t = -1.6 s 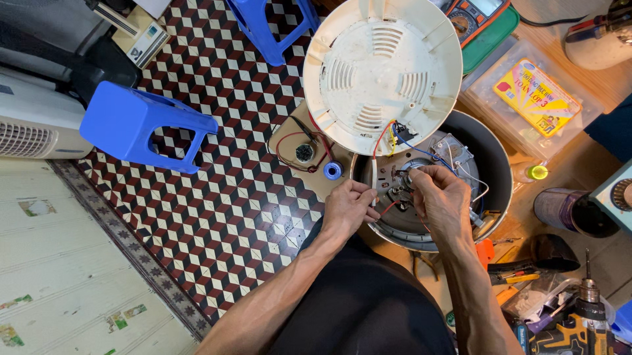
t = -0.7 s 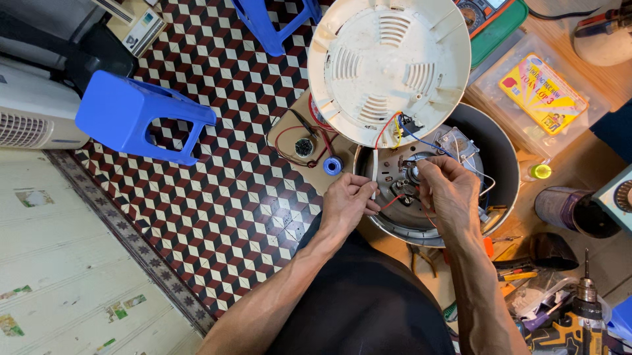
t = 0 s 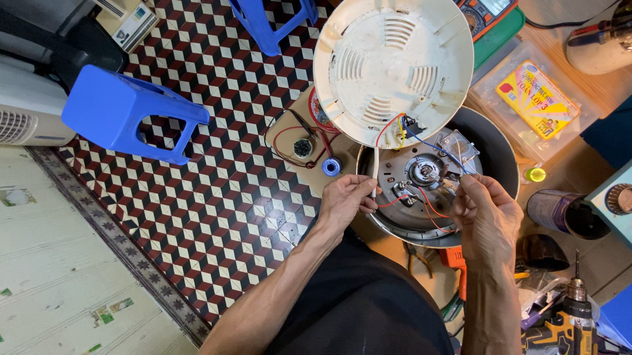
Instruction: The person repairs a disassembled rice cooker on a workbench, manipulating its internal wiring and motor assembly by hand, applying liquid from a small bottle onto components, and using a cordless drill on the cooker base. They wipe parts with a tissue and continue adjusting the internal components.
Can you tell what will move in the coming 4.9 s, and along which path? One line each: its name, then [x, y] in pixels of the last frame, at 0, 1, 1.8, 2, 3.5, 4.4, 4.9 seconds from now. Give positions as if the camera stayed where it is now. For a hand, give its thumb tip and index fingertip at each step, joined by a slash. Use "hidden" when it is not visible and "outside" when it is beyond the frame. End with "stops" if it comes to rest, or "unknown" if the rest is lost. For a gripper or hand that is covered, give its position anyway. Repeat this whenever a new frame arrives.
small metal clip: [458, 183] [461, 193] [460, 194] [460, 192] [459, 195] [459, 195] [435, 183]
right hand: [468, 178]/[467, 181] [474, 193]/[470, 194] [474, 193]/[472, 195] [473, 194]/[472, 198] [473, 196]/[470, 198] [475, 197]/[471, 200] [449, 185]/[448, 185]

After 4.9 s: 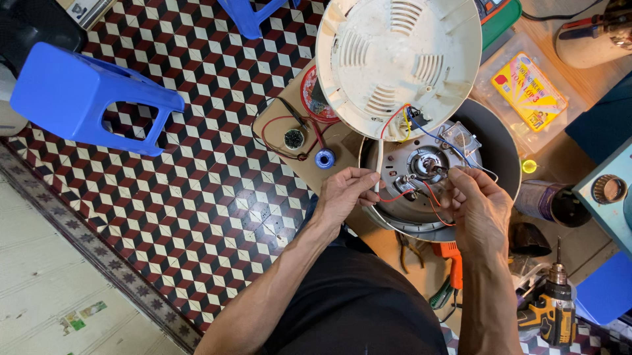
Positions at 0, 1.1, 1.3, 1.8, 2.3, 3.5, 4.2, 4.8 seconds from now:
small metal clip: [440, 172] [396, 172] [394, 175] [394, 174] [392, 172] [394, 172] [392, 175] [394, 178]
left hand: [374, 175]/[375, 177] [382, 187]/[380, 180] [383, 186]/[380, 179] [385, 186]/[378, 173] [375, 178]/[377, 171] [381, 171]/[383, 175] [383, 170]/[382, 173] [385, 176]/[383, 181]
right hand: [455, 173]/[453, 174] [410, 167]/[410, 170] [407, 170]/[408, 174] [407, 172]/[407, 178] [405, 170]/[403, 174] [403, 168]/[403, 176] [403, 172]/[402, 179] [393, 205]/[405, 196]

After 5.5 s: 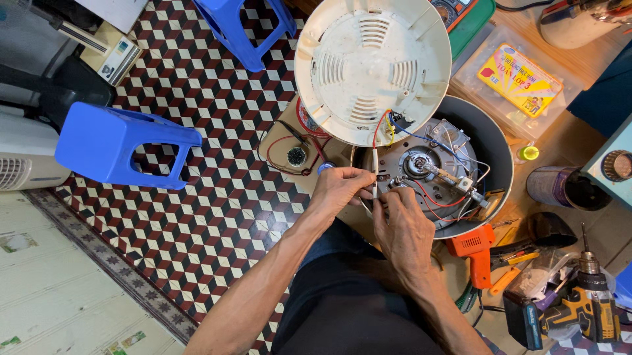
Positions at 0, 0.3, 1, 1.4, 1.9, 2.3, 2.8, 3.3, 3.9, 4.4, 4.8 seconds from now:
yellow and black cordless drill: [589, 306] [589, 306] [589, 306] [589, 306] [589, 306] [589, 306] [589, 306] [589, 306] [589, 306] [589, 306] [616, 311]
right hand: [375, 203]/[382, 198] [373, 205]/[378, 200] [378, 214]/[380, 204] [373, 218]/[379, 209] [373, 220]/[379, 208] [373, 220]/[379, 208] [372, 218]/[379, 210] [373, 219]/[380, 209] [518, 282]/[505, 280] [602, 318]/[600, 332] [590, 302]/[594, 303]

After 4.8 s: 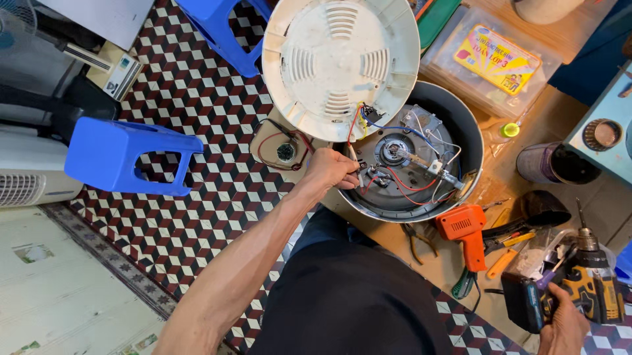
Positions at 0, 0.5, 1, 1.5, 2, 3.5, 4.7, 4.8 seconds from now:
yellow and black cordless drill: [591, 282] [618, 294] [508, 185] [489, 154] [497, 138] [464, 149] [500, 172] [501, 176]
right hand: [561, 274]/[567, 275] [586, 310]/[593, 292] [453, 203]/[465, 190] [441, 175]/[449, 148] [451, 164]/[455, 141] [437, 171]/[439, 149] [450, 189]/[457, 163] [449, 192]/[458, 166]

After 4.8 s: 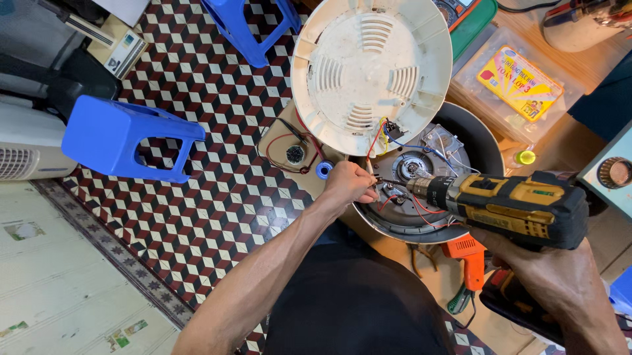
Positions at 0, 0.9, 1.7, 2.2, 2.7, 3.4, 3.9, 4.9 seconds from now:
yellow and black cordless drill: [513, 207] [503, 186] [510, 231] [481, 298] [451, 289] [451, 293] [456, 292] [457, 286]
round white vented cooker base cover: [371, 75] [375, 72] [363, 80] [346, 85] stops
red wire with white sleeve: [371, 172] [373, 170] [371, 177] [360, 180] stops
small metal clip: [379, 179] [381, 177] [380, 183] [370, 188] stops
left hand: [374, 178]/[375, 184] [376, 176]/[377, 182] [377, 184]/[374, 188] [365, 187]/[363, 193] [364, 187]/[364, 194] [365, 187]/[360, 189] stops
right hand: [475, 231]/[484, 205] [471, 218]/[481, 191] [474, 251]/[490, 231] [434, 293]/[447, 287] [409, 291]/[424, 282] [410, 296]/[427, 285] [412, 296]/[427, 287] [414, 290]/[428, 281]

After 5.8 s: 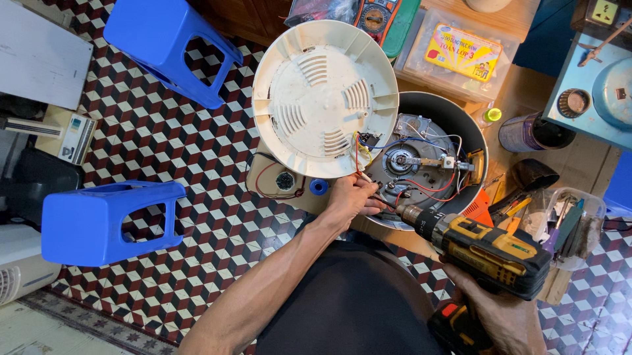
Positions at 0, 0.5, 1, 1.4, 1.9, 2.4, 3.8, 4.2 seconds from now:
yellow and black cordless drill: [488, 253] [492, 253] [496, 256] [502, 260] [522, 262] [522, 257] [530, 230] [529, 220]
round white vented cooker base cover: [326, 99] [326, 99] [326, 99] [326, 99] [323, 102] [339, 106] [339, 97] [339, 93]
red wire with white sleeve: [367, 178] [367, 180] [367, 181] [367, 183] [365, 183] [365, 191] [368, 187] [370, 186]
left hand: [375, 185]/[373, 185] [374, 185]/[373, 186] [374, 185]/[373, 187] [374, 186]/[375, 188] [373, 187]/[375, 191] [374, 196]/[376, 201] [376, 195]/[371, 200] [376, 192]/[368, 199]
right hand: [453, 274]/[458, 256] [456, 274]/[462, 262] [459, 276]/[464, 263] [462, 277]/[467, 267] [478, 277]/[485, 264] [475, 272]/[483, 259] [490, 253]/[494, 238] [494, 248]/[500, 227]

